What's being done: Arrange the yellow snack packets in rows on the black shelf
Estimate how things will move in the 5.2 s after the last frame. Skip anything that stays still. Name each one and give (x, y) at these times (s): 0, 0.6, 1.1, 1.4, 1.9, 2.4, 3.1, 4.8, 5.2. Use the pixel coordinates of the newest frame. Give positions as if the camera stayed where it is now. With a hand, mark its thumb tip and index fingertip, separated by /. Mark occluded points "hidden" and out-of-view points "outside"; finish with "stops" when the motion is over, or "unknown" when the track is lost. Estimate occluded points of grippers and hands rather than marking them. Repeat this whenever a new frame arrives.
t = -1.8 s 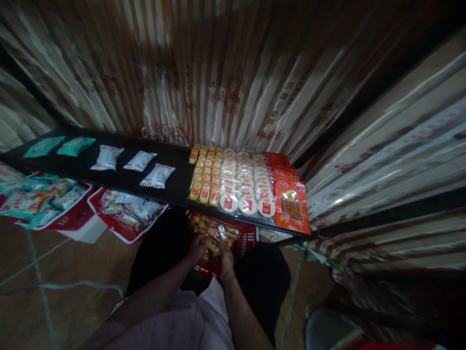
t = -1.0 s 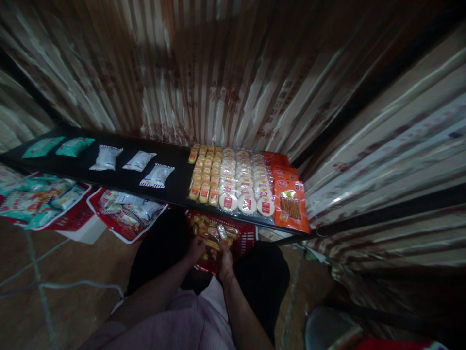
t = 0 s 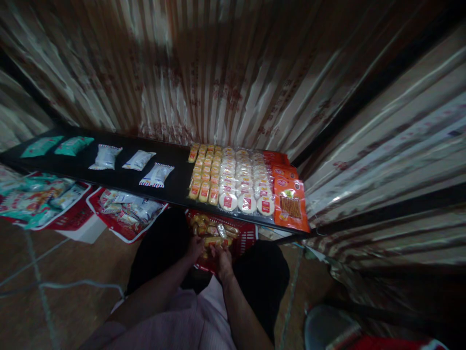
yellow snack packet: (212, 240) (213, 240) (215, 242) (216, 240) (214, 240) (211, 238) (212, 239) (208, 232) (204, 226)
left hand: (205, 239)/(203, 242) (206, 239)/(203, 244) (208, 248)/(206, 249) (208, 251)/(208, 254) (211, 248)/(208, 248) (205, 247)/(210, 249) (205, 246)/(208, 248) (203, 237)/(204, 238) (200, 232)/(201, 231)

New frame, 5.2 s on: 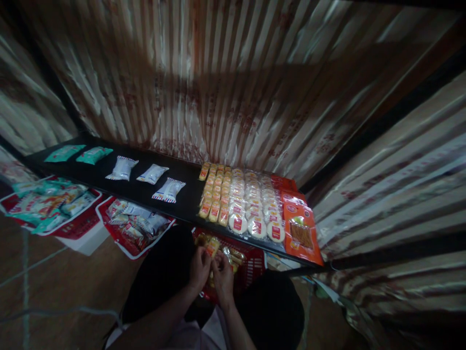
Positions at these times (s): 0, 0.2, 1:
yellow snack packet: (212, 248) (208, 242) (191, 211)
left hand: (208, 254)/(208, 253) (204, 250)/(204, 247) (188, 217)/(187, 215)
right hand: (213, 258)/(215, 253) (209, 252)/(211, 247) (195, 221)/(193, 213)

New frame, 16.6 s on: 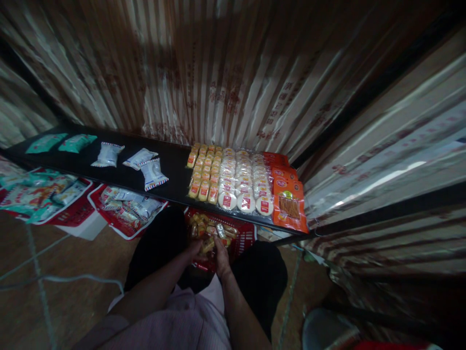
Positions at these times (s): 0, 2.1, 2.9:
yellow snack packet: (208, 245) (207, 233) (195, 217)
right hand: (215, 237)/(212, 235) (212, 239)/(211, 236) (200, 225)/(199, 219)

